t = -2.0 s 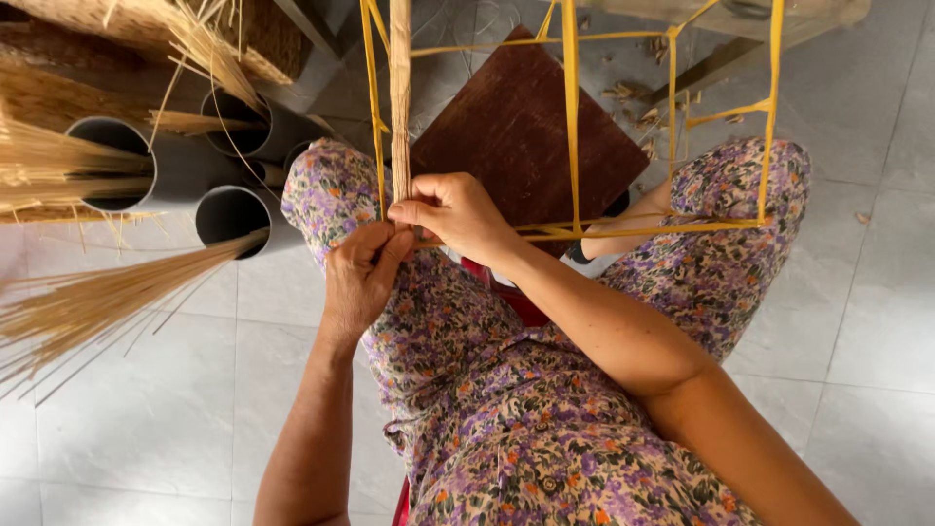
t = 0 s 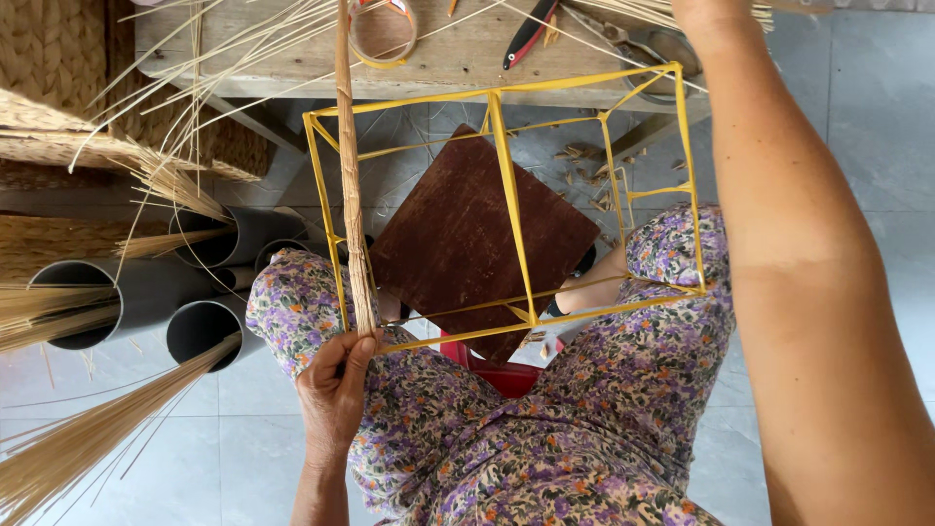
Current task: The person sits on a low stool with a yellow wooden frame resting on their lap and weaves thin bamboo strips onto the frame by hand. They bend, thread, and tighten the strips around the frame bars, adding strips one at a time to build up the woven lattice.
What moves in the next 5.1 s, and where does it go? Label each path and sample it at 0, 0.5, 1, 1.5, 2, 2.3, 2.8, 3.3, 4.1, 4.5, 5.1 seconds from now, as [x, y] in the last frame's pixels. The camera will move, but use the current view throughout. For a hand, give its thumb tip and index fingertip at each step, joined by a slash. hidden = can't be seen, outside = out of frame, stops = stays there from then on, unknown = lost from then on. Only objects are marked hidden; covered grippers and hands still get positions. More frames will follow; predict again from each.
yellow box frame: [508, 212] [513, 215] [526, 270] [522, 268] [520, 283] [523, 271] [529, 267] [520, 272] [520, 271] [518, 280] [512, 282]
wide flat tan fiber strip: [349, 168] [348, 181] [361, 280] [345, 301] [357, 309] [355, 289] [371, 279] [429, 360] [408, 281] [412, 321] [422, 374]
thin bamboo strip: hidden hidden [449, 251] [381, 334] [383, 344] [386, 340] [395, 331] [362, 341] [376, 323] [381, 359] [381, 333]
left hand: [369, 340]/[372, 335] [371, 338]/[373, 326] [371, 339]/[371, 334] [366, 336]/[368, 329] [371, 332]/[349, 320] [371, 334]/[366, 319] [380, 341]/[395, 345] [385, 369]/[385, 355] [394, 340]/[384, 356] [369, 385]/[352, 376] [386, 354]/[376, 341]

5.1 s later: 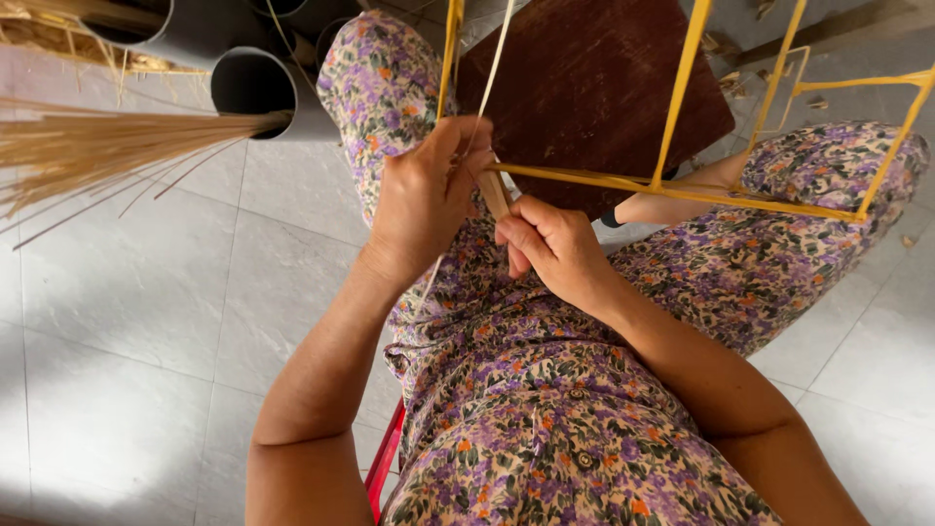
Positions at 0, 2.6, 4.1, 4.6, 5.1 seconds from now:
yellow box frame: [678, 95] [693, 149] [705, 100] [717, 100] [720, 85]
wide flat tan fiber strip: [495, 196] [541, 79] [515, 41] [543, 202] [572, 73]
thin bamboo strip: hidden [548, 138] [517, 124] [508, 127] [509, 117]
left hand: [475, 147]/[470, 125] [509, 127]/[500, 134] [499, 133]/[516, 138] [512, 138]/[516, 150] [523, 145]/[510, 152]
right hand: [503, 226]/[507, 243] outside/[625, 9] [505, 133]/[510, 114] [562, 236]/[563, 262] [617, 177]/[572, 169]

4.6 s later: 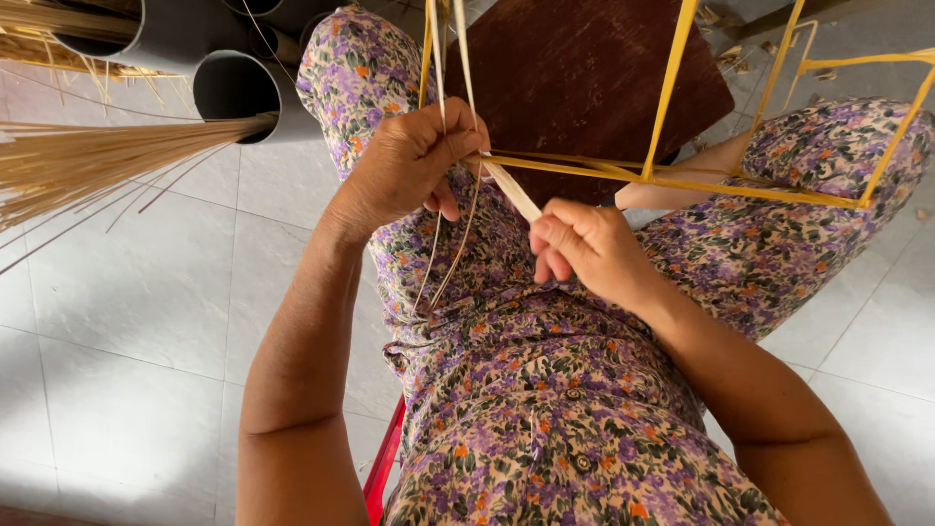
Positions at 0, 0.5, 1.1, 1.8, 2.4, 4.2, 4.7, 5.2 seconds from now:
yellow box frame: [666, 91] [669, 76] [667, 79] [665, 71] [665, 76] [651, 29] [652, 24] [677, 57]
wide flat tan fiber strip: [516, 193] [532, 70] [545, 91] [584, 61] [649, 352] [561, 9] outside [566, 35]
thin bamboo strip: [443, 124] [449, 115] [445, 111] [444, 84] [443, 76] [433, 29] [433, 26] [449, 79]
thin bamboo strip: [475, 124] [476, 115] [480, 116] [485, 104] [464, 102] outside outside [493, 70]
left hand: [478, 135]/[484, 146] [490, 141]/[480, 147] [490, 137]/[487, 150] [473, 147]/[477, 86] [477, 143]/[473, 136] [489, 162]/[489, 172] [485, 150]/[483, 161] [507, 151]/[503, 158]
right hand: [535, 224]/[538, 249] [573, 169]/[533, 163] [522, 175]/[520, 174] outside [507, 185]/[504, 171] unknown

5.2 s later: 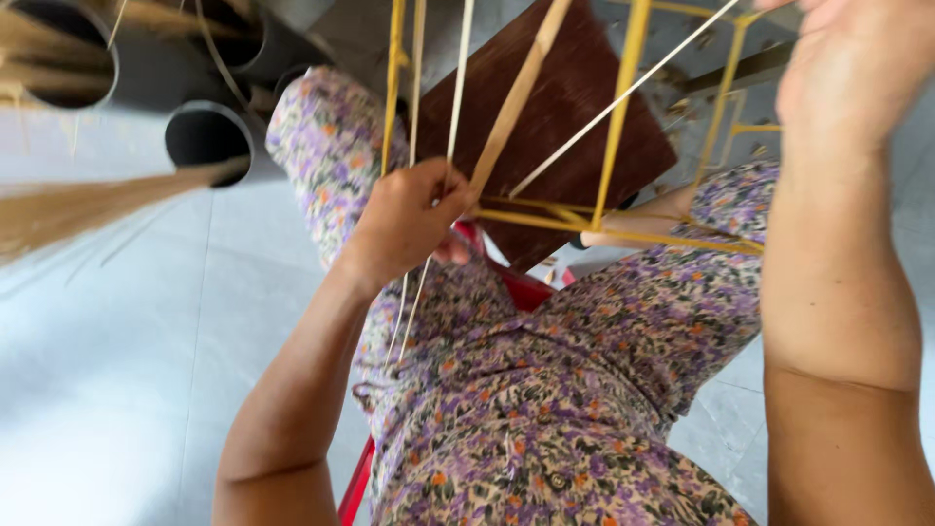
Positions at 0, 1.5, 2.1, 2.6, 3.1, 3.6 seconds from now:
yellow box frame: [617, 117] [613, 150] [613, 145] [615, 131] [615, 138] [619, 132]
wide flat tan fiber strip: [519, 95] [487, 134] [508, 232] [519, 122] [502, 210] [561, 195]
thin bamboo strip: [454, 124] [460, 159] [460, 147] [460, 142] [463, 152] [463, 141]
thin bamboo strip: [628, 94] [486, 171] [475, 180] [480, 162] [474, 169] [480, 177]
left hand: [469, 196]/[466, 203] [467, 186]/[481, 182] [474, 190]/[475, 197] [487, 194]/[471, 202] [484, 191]/[481, 198] [462, 201]/[459, 156]
right hand: outside [494, 212]/[508, 164] [528, 253]/[526, 277] [577, 207]/[535, 205] [508, 218]/[499, 219] [577, 201]/[539, 201]

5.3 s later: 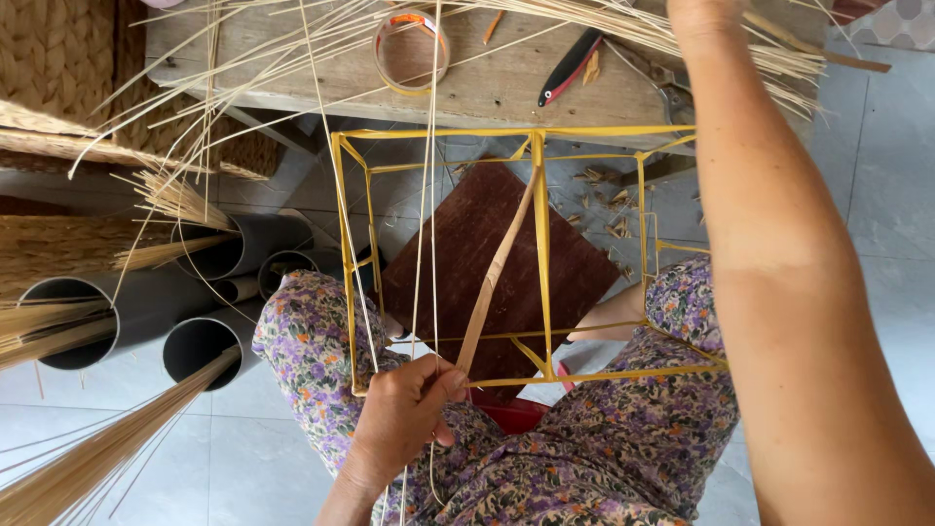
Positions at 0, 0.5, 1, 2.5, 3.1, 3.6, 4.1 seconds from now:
yellow box frame: [541, 251] [546, 237] [554, 285] [550, 329] [554, 301] [552, 315] [553, 311]
wide flat tan fiber strip: [497, 263] [493, 255] [475, 286] [475, 300] [480, 291] [539, 435] [490, 310]
thin bamboo strip: [351, 241] [360, 277] [382, 328] [382, 332] [378, 341] stops
thin bamboo strip: [419, 248] [417, 279] [414, 315] [417, 317] [415, 319] [417, 331] [416, 327]
thin bamboo strip: [434, 248] [438, 278] [445, 311] [444, 318] [451, 317] [450, 329] [455, 316]
left hand: [458, 376]/[460, 382] [458, 358]/[462, 367] [463, 345]/[464, 349] [463, 342]/[460, 343] [461, 347]/[473, 347] [474, 373]/[470, 362] [475, 352]/[469, 360]

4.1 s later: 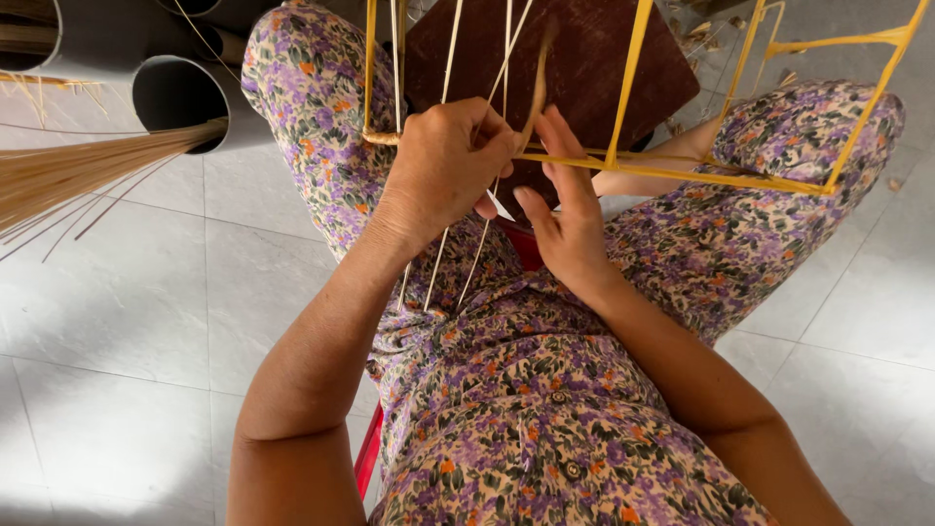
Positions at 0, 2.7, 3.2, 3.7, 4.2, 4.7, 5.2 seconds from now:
yellow box frame: [625, 88] outside [628, 62] [619, 94] [618, 112] [613, 96] [617, 94]
wide flat tan fiber strip: [539, 88] [570, 37] [567, 41] [547, 74] [543, 100] [537, 76] [539, 150]
thin bamboo strip: [397, 110] [390, 40] [396, 105] [397, 127] [399, 137] [392, 126] [392, 119]
thin bamboo strip: [446, 91] [451, 49] [447, 81] [446, 83] [448, 79] [441, 82] [443, 88]
thin bamboo strip: [497, 83] [480, 63] [480, 65] [479, 68] [454, 235] [474, 72] [475, 79]
thin bamboo strip: [505, 102] [517, 58] [518, 66] [514, 77] [472, 244] [507, 83] [518, 91]
thin bamboo strip: hidden hidden hidden [538, 128] [526, 171] [522, 152] [529, 149]
left hand: [514, 135]/[504, 148] [523, 151]/[517, 167] [526, 129]/[521, 133] [521, 123]/[520, 125] [521, 121]/[522, 115] [515, 128]/[521, 120] [530, 132]/[529, 144]

